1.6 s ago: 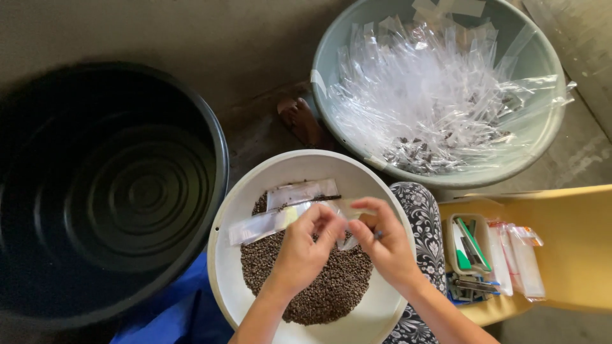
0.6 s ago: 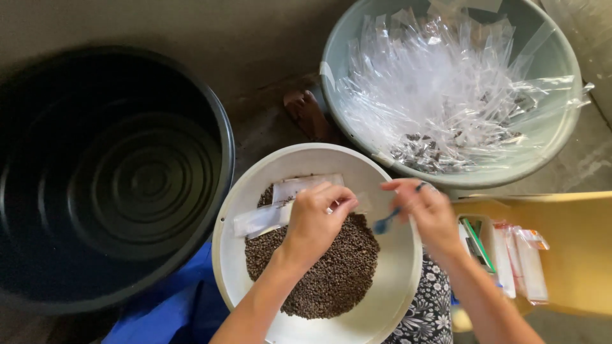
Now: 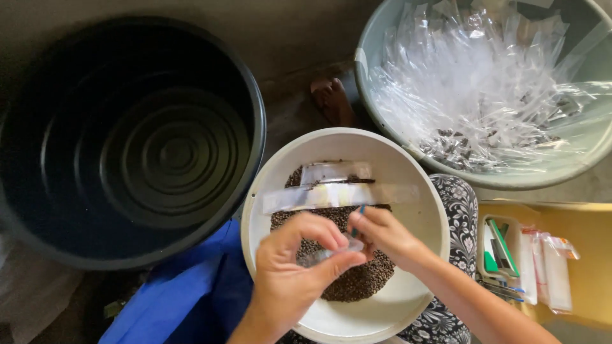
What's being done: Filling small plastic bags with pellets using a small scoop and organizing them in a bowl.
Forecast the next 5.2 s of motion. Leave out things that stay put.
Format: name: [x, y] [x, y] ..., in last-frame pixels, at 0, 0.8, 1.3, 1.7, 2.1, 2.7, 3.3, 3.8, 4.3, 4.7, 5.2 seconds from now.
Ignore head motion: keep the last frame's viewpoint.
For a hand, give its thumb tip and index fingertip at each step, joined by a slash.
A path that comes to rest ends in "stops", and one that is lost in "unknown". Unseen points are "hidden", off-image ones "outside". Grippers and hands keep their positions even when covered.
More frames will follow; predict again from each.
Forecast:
small blue scoop: [358, 220] hidden hidden [396, 214] [416, 225] [403, 220] [392, 215] [352, 222] [433, 199] [422, 231] [407, 218]
small clear plastic bag: [333, 251] [385, 232] [355, 238] [373, 215] [378, 235] [447, 168] hidden hidden hidden hidden hidden
small clear plastic bag: hidden hidden hidden hidden hidden hidden [365, 202] [334, 251] [363, 232] [385, 227] [361, 252]
left hand: [360, 264]/[336, 254] [431, 257]/[403, 192] [355, 203]/[357, 186] [374, 205]/[371, 194] [372, 228]/[377, 223] [394, 157]/[387, 148] [393, 196]/[393, 198] [354, 264]/[316, 249] [386, 244]/[367, 219] [426, 264]/[408, 203] [367, 211]/[368, 200]
right hand: [353, 217]/[353, 233] [379, 244]/[373, 231] [369, 275]/[359, 270] [379, 216]/[373, 214] [398, 231]/[398, 244] [450, 168]/[453, 173] [400, 204]/[390, 174] [343, 230]/[346, 240] [426, 203]/[410, 198] [386, 236]/[390, 232] [379, 278]/[360, 274]

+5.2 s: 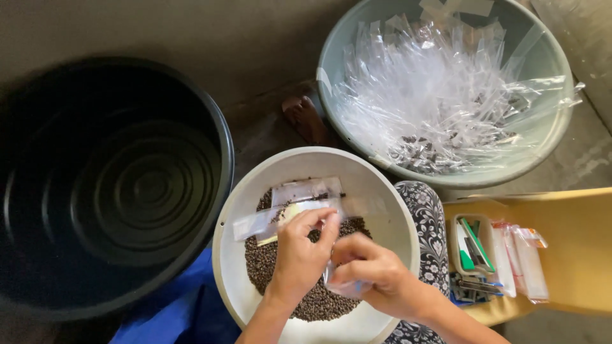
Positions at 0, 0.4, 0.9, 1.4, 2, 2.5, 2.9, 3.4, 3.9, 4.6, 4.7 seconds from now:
small blue scoop: [374, 225] [368, 217] [381, 230] [422, 202] [436, 148] [371, 236] [320, 236] [350, 241] [359, 237] [370, 231] [361, 223]
small clear plastic bag: [334, 263] [343, 222] [347, 236] [403, 191] hidden hidden hidden hidden hidden hidden hidden
small clear plastic bag: hidden hidden hidden hidden [304, 238] [317, 232] [286, 289] [300, 295] [335, 245] [347, 242] [343, 234]
left hand: [336, 222]/[337, 211] [346, 223]/[347, 220] [359, 259]/[351, 238] [330, 200]/[330, 188] [364, 236]/[370, 236] [340, 223]/[343, 221] [298, 310]/[272, 299] [339, 297]/[328, 279] [331, 257]/[311, 252] [331, 253]/[350, 252] [338, 250]/[346, 251]
right hand: [353, 286]/[334, 284] [350, 221]/[350, 213] [355, 234]/[352, 209] [404, 204]/[408, 202] [415, 141]/[427, 129] [370, 224]/[359, 207] [318, 249]/[309, 244] [347, 226]/[345, 244] [325, 272]/[319, 259] [355, 239]/[352, 236] [346, 225]/[351, 225]

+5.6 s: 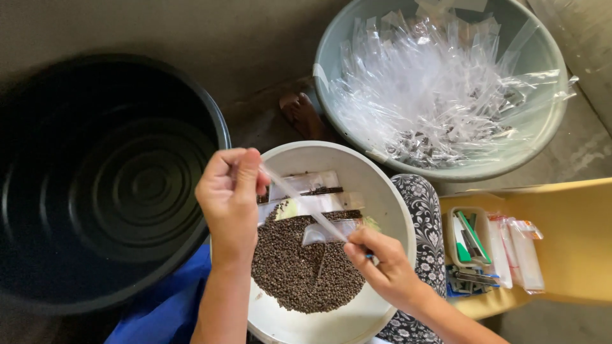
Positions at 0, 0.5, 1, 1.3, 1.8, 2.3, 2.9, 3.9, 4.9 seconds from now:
small blue scoop: [369, 255] [336, 254] [308, 253] [324, 237] [389, 207] [370, 236] [370, 209] hidden [394, 217]
small clear plastic bag: [312, 209] [439, 144] hidden hidden hidden hidden hidden hidden hidden
small clear plastic bag: [331, 232] [322, 233] [341, 249] [291, 268] [338, 258] [339, 229] [350, 224] [350, 215] [337, 196]
left hand: [255, 157]/[256, 162] [365, 233]/[368, 234] [336, 264]/[324, 254] [295, 267]/[273, 253] [345, 251]/[338, 243] [380, 262]/[352, 195] [333, 242]/[352, 228] [349, 230]/[346, 232] [289, 166]/[278, 164]
right hand: [347, 250]/[346, 255] [433, 150]/[431, 149] [323, 251]/[314, 238] [321, 255]/[321, 258] [389, 206]/[376, 214] [345, 242]/[342, 236] [356, 213]/[344, 197] [353, 217]/[351, 213] [379, 212]/[381, 213]

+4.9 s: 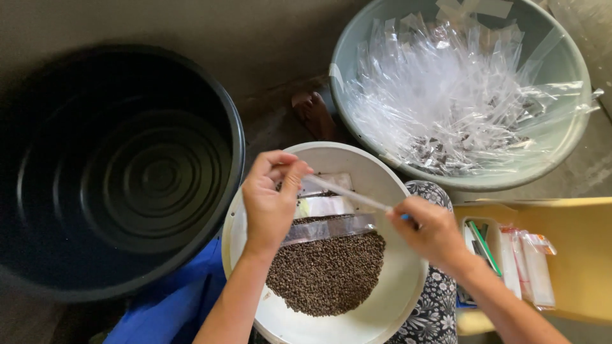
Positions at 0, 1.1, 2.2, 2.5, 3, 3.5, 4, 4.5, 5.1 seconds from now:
small blue scoop: [407, 219] [387, 205] [321, 240] [337, 234] [370, 223] [380, 222] [387, 222] [392, 222] [427, 188]
small clear plastic bag: [327, 228] [325, 226] [327, 239] [267, 258] [334, 258] [342, 266] [332, 258] [362, 235] [355, 225]
left hand: [307, 163]/[296, 160] [276, 230]/[274, 230] [354, 232]/[366, 223] [288, 270]/[240, 247] [353, 272]/[337, 249] [374, 292]/[357, 216] [327, 220]/[334, 214] [353, 240]/[364, 235] [358, 244]/[353, 242]
right hand: [392, 213]/[394, 215] [381, 212]/[378, 203] [347, 238]/[332, 229] [316, 257]/[316, 258] [373, 220]/[359, 225] [342, 270]/[342, 261] [359, 281]/[341, 278] [376, 223]/[384, 220] [359, 236]/[360, 211]

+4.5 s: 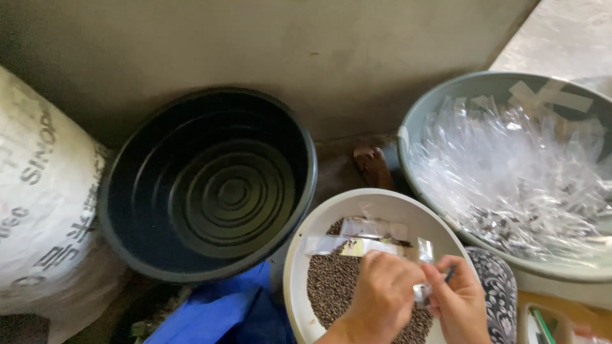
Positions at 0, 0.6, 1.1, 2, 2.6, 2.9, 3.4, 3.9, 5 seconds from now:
small blue scoop: [448, 274] [489, 248] [523, 227] [416, 254] [442, 283] [465, 276] [503, 264] [428, 260] hidden
small clear plastic bag: [423, 277] [414, 267] [508, 207] hidden hidden hidden hidden hidden hidden
small clear plastic bag: [419, 278] [419, 278] [419, 278] [423, 278] [414, 307] [429, 268] [432, 252] [413, 271] [512, 216]
left hand: [412, 281]/[426, 277] [416, 285]/[411, 283] [437, 248]/[441, 249] [426, 313]/[411, 293] [434, 319]/[423, 297] [437, 267]/[425, 248] [397, 253]/[401, 255] [416, 277]/[423, 278] [415, 222]/[428, 223]
right hand: [431, 272]/[439, 271] [415, 279]/[418, 255] [500, 213]/[505, 225] [410, 268]/[402, 265] [439, 276]/[440, 286] [400, 300]/[398, 298] [477, 262]/[478, 256] [413, 260]/[423, 258] [508, 221]/[508, 231]

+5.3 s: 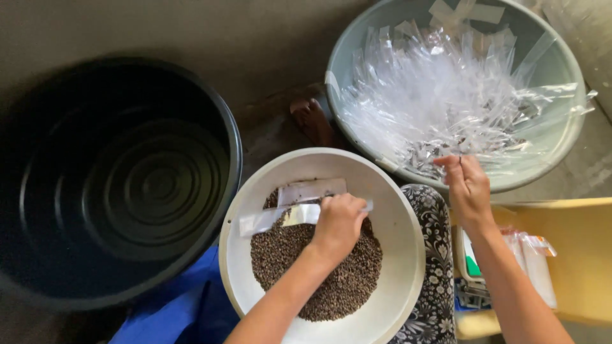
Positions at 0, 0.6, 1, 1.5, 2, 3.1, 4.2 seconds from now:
small blue scoop: hidden [347, 240] [377, 234] hidden hidden hidden [446, 151]
small clear plastic bag: [320, 212] [315, 287] [338, 280] [336, 246] [333, 240] [342, 221] [437, 138]
left hand: [366, 213]/[365, 208] [323, 305]/[275, 278] [370, 290]/[355, 273] [371, 254]/[347, 241] [313, 209]/[319, 208] [335, 207]/[341, 207] [355, 218]/[364, 211]
right hand: [448, 157]/[435, 162] [343, 249]/[342, 253] [377, 220]/[374, 235] [333, 257]/[322, 225] [355, 271]/[344, 262] [344, 237]/[338, 239] [434, 145]/[435, 142]

